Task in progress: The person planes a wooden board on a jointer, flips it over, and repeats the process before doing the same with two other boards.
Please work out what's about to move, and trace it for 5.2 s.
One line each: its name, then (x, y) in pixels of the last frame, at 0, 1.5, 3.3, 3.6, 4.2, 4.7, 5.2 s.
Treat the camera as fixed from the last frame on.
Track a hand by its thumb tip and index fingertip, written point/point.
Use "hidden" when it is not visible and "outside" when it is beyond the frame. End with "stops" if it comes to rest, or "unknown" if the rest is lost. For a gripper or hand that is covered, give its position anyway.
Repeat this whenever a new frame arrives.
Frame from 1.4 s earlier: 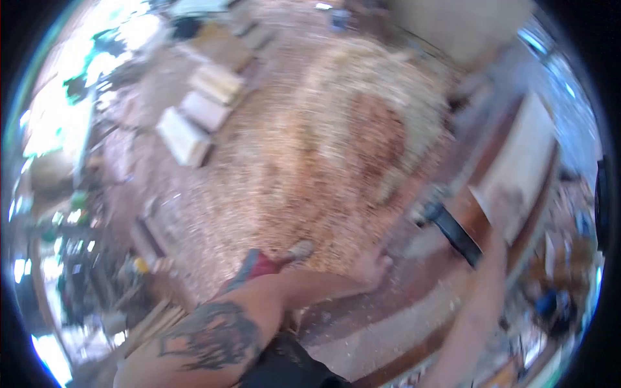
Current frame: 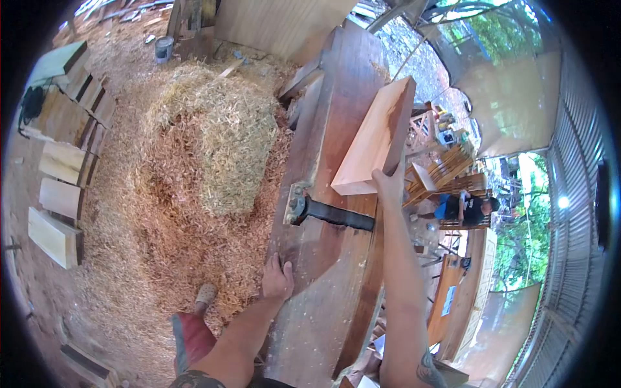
light wooden board: (378, 138) (278, 384) hidden outside outside outside outside
left hand: (288, 263)/(274, 253) (240, 353)/(237, 332) unknown
right hand: (371, 168)/(399, 159) outside unknown

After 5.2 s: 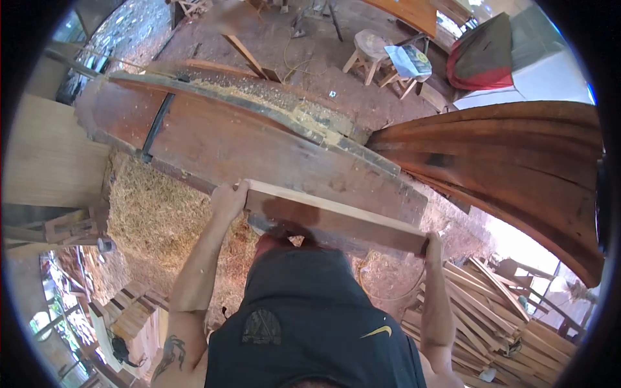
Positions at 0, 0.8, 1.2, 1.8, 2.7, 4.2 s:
light wooden board: (335, 220) (324, 186) (302, 169) (253, 146) (210, 126) (192, 118)
left hand: (247, 182)/(238, 187) (284, 173)/(270, 154) (286, 140)/(263, 132) (237, 117)/(217, 112) (194, 102)/(179, 100) (178, 97)/(164, 96)
right hand: (428, 231)/(422, 237) (388, 233)/(388, 234) (371, 205)/(373, 217) (327, 180)/(337, 194) (274, 154)/(280, 170) (226, 154)/(219, 134)

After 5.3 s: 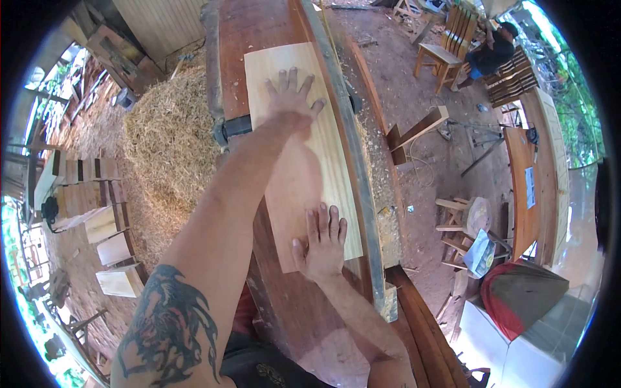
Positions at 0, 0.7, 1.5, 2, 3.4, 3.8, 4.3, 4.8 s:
light wooden board: (305, 155) (299, 133) (295, 116) (292, 100) (284, 77) (279, 72) (282, 70) (281, 65)
left hand: (321, 101)/(310, 74) (317, 85)/(306, 60) unknown
right hand: (297, 241)/(313, 210) (293, 218)/(308, 187) (288, 195)/(302, 166) (282, 170)/(296, 140) (278, 144)/(291, 116) (275, 134)/(289, 107) (272, 120)/(286, 95) (268, 109)/(283, 85)

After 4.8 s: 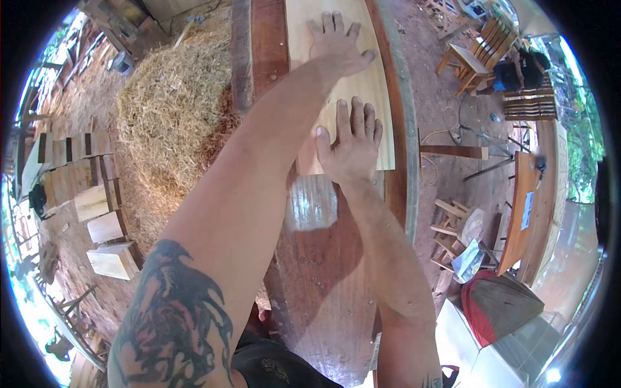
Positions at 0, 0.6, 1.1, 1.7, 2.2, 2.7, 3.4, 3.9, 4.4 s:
light wooden board: (342, 70) (339, 60) (333, 54) (325, 36) (324, 31) (264, 17) (245, 14) (238, 6) (299, 13)
left hand: (372, 51)/(355, 20) (340, 15)/outside (251, 216)/(249, 207) (252, 217)/(250, 205) (252, 218)/(249, 206) (257, 216)/(249, 206) (254, 214)/(247, 204) (258, 215)/(250, 206) (242, 222)/(240, 210)
right hand: (322, 131)/(344, 102) (320, 112)/(341, 86) (319, 101)/(340, 75) (318, 95)/(338, 69) (318, 88)/(337, 62) (226, 56)/(261, 32) (192, 79)/(206, 34) (205, 60)/(217, 13) (315, 34)/outside

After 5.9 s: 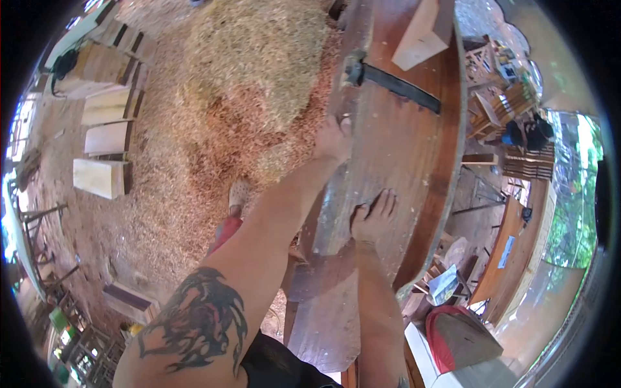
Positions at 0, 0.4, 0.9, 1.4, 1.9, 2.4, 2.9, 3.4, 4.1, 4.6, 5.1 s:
left hand: (346, 121)/(334, 120) (291, 167)/(290, 170) (315, 91)/(315, 82) (338, 162)/(343, 158) (347, 106)/(345, 95) (331, 130)/(335, 117) (358, 149)/(370, 143) (293, 197)/(306, 204) (157, 267)/(156, 265) (212, 228)/(215, 212) (382, 166)/(397, 143)
right hand: (365, 206)/(387, 190) (365, 201)/(384, 185) (362, 197)/(385, 185) (363, 200)/(386, 188) (364, 199)/(386, 187) (363, 197)/(386, 186) (362, 201)/(385, 184) (363, 196)/(384, 182) (366, 206)/(388, 191) (367, 210)/(390, 197) (415, 131)/(433, 126)

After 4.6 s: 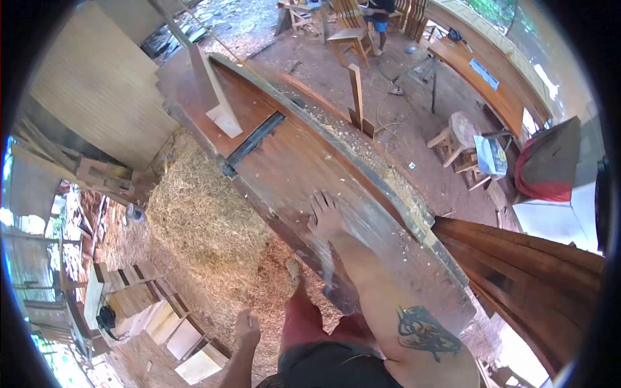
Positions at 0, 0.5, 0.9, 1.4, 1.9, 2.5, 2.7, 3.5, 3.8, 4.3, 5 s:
light wooden board: (213, 92) (213, 92) (213, 92) (213, 92) (213, 92) (213, 92) (213, 92) (213, 92) (213, 92) (202, 89) (204, 157)
left hand: (255, 318)/(249, 309) (287, 192)/(277, 173) (334, 234)/(326, 209) (416, 301)/(423, 286) (454, 322)/(457, 312) (371, 275)/(370, 265) (294, 287)/(288, 273) (242, 279)/(244, 286) (245, 332)/(244, 329) (259, 341)/(264, 344) (213, 297)/(215, 297)
right hand: (313, 220)/(314, 197) (279, 151)/(283, 133) (341, 206)/(350, 187) (448, 376)/(451, 376) (383, 379)/(380, 378) (394, 321)/(402, 307) (445, 374)/(443, 375) (394, 300)/(392, 301) (260, 146)/(271, 132) (206, 114)/(223, 89) (246, 199)/(250, 163)

